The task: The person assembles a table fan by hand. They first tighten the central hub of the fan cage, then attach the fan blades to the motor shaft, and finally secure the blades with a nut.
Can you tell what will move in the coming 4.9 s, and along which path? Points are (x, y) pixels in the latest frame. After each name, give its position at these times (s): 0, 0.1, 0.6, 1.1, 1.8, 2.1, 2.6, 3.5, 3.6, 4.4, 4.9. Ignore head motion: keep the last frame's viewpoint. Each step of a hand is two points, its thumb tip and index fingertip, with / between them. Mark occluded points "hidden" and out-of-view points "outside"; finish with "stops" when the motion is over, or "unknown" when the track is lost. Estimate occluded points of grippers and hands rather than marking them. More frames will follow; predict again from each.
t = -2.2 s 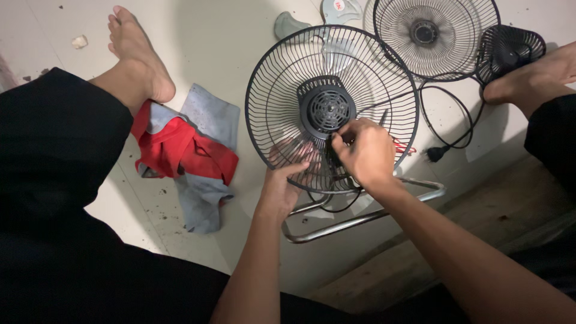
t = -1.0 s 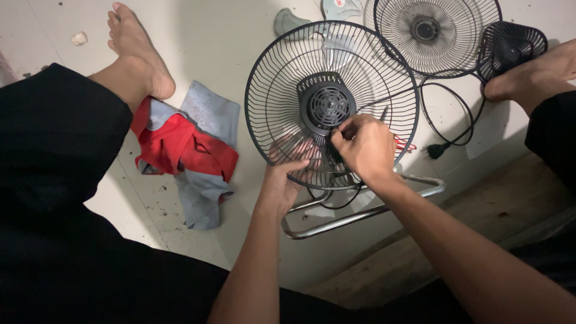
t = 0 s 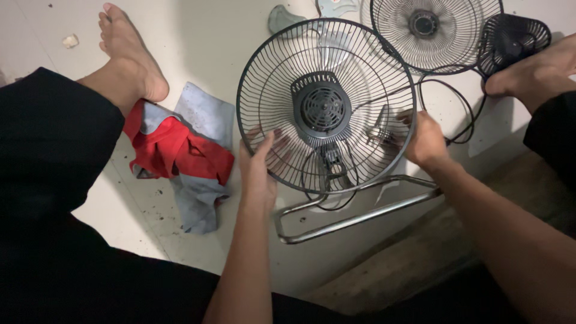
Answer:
screwdriver with red and white handle: (386, 135) (387, 136) (440, 120) (414, 121) (371, 123) (376, 121) (378, 122) (370, 128) (370, 127) (371, 132) (370, 132)
left hand: (271, 137)/(263, 127) (271, 136)/(262, 129) (272, 132)/(253, 123) (280, 145)/(252, 130) (286, 149)/(259, 134) (269, 136)/(246, 132) (270, 131)/(232, 119) (262, 140)/(246, 123) stops
right hand: (394, 134)/(397, 121) (387, 144)/(387, 123) (445, 105)/(445, 102) (400, 114)/(397, 113) (353, 138)/(361, 128) (356, 135)/(361, 123) (358, 136)/(364, 120) (351, 139)/(357, 126) (351, 139)/(357, 125) (355, 145)/(358, 127) (355, 146)/(353, 128)

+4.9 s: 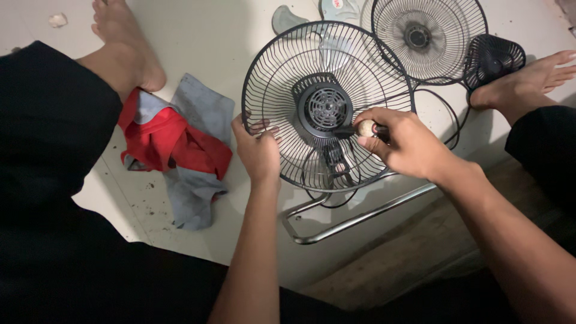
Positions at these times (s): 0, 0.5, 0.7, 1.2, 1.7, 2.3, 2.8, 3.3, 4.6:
screwdriver with red and white handle: (375, 130) (371, 107) (370, 114) (373, 134) (353, 133) (343, 85) (363, 106) (372, 105) (377, 109)
right hand: (360, 142)/(358, 125) (357, 122)/(360, 115) (358, 130)/(359, 117) (345, 122)/(346, 114) (368, 138)/(347, 115) (344, 128)/(336, 100) (354, 123)/(373, 102) (362, 120)/(362, 101) (367, 121)/(367, 104)

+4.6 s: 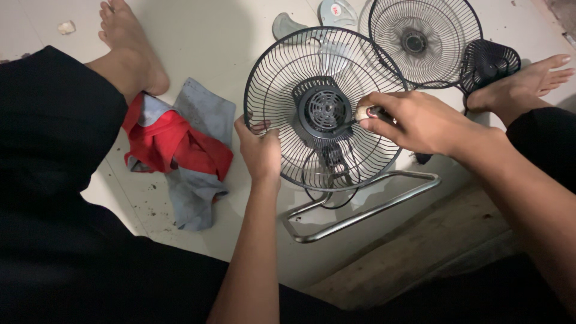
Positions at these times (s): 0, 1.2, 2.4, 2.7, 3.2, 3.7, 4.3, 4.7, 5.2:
screwdriver with red and white handle: (373, 112) (352, 118) (352, 147) (343, 135) (333, 121) (335, 98) (351, 115) (349, 122) (348, 130)
left hand: (273, 132)/(251, 115) (274, 132)/(253, 114) (363, 143)/(351, 109) (351, 142)/(353, 118) (329, 127)/(319, 115) (333, 79)/(313, 75) (375, 96)/(385, 88) (335, 139)/(340, 144) (382, 130)/(370, 119)
right hand: (364, 124)/(363, 108) (361, 127)/(337, 113) (345, 122)/(352, 105) (353, 119)/(349, 107) (363, 117)/(368, 107) (350, 125)/(371, 112) (346, 127)/(367, 115) (345, 125)/(367, 114) (344, 126)/(363, 116)

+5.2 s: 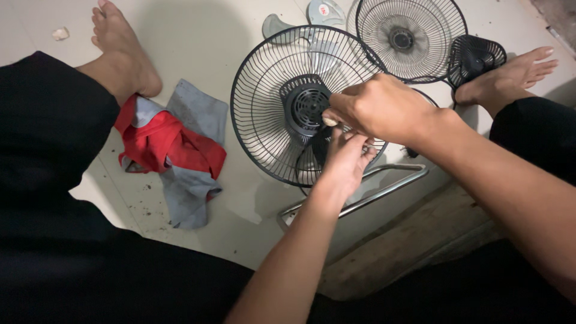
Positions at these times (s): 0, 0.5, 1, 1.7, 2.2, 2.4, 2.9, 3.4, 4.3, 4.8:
black table fan with rear cage and chrome stand: (310, 106) (310, 106) (310, 106) (310, 106) (310, 106) (310, 106) (310, 106) (310, 106) (320, 97) (320, 99)
screwdriver with red and white handle: (338, 124) (341, 125) (339, 122) (334, 132) (321, 106) (321, 94) (328, 92) (334, 103) (366, 128) (372, 105)
left hand: (372, 124)/(360, 114) (370, 122)/(353, 104) (364, 123)/(362, 109) (330, 147)/(327, 135) (309, 93)/(304, 96) (321, 76)/(312, 88) (331, 70)/(324, 64) (311, 56)/(303, 51) (275, 107)/(269, 98) (282, 123)/(267, 100)
right hand: (332, 120)/(350, 109) (333, 120)/(349, 113) (333, 121)/(352, 111) (333, 117)/(362, 111) (343, 111)/(354, 102) (339, 114)/(358, 104) (346, 121)/(325, 103) (347, 122)/(323, 108) (348, 98)/(364, 104) (370, 121)/(365, 98)

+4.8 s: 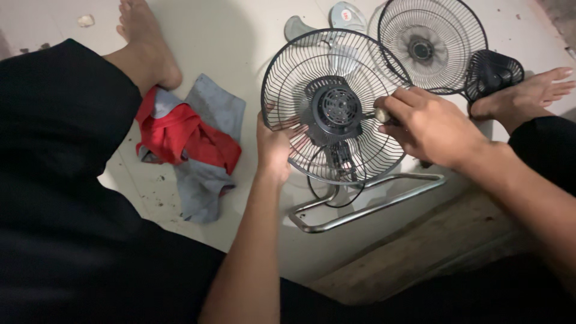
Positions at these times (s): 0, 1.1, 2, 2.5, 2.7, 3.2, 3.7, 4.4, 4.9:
screwdriver with red and white handle: (387, 115) (370, 119) (379, 142) (389, 116) (390, 109) (394, 112) (389, 116) (386, 116) (382, 115)
right hand: (383, 131)/(380, 108) (385, 128)/(364, 109) (361, 132)/(382, 120) (373, 130)/(388, 107) (385, 127)/(392, 97) (388, 127)/(395, 100) (389, 132)/(388, 105) (386, 127)/(386, 105) (381, 126)/(383, 103)

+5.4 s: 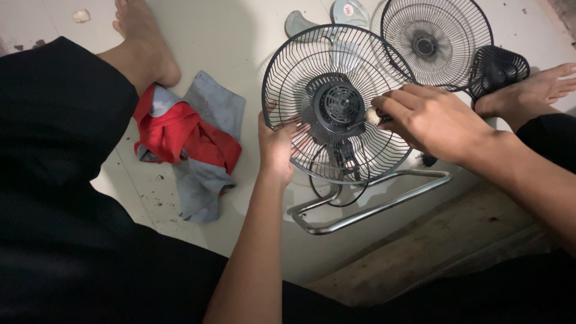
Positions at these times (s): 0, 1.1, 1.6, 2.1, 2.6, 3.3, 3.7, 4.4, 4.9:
screwdriver with red and white handle: (380, 117) (384, 131) (392, 128) (382, 117) (379, 119) (376, 122) (376, 121) (371, 113) (381, 107)
right hand: (381, 127)/(380, 103) (363, 122)/(395, 121) (375, 124)/(395, 121) (381, 129)/(375, 104) (386, 130)/(373, 108) (387, 132)/(371, 110) (387, 129)/(370, 107) (367, 125)/(379, 118) (375, 121)/(391, 111)

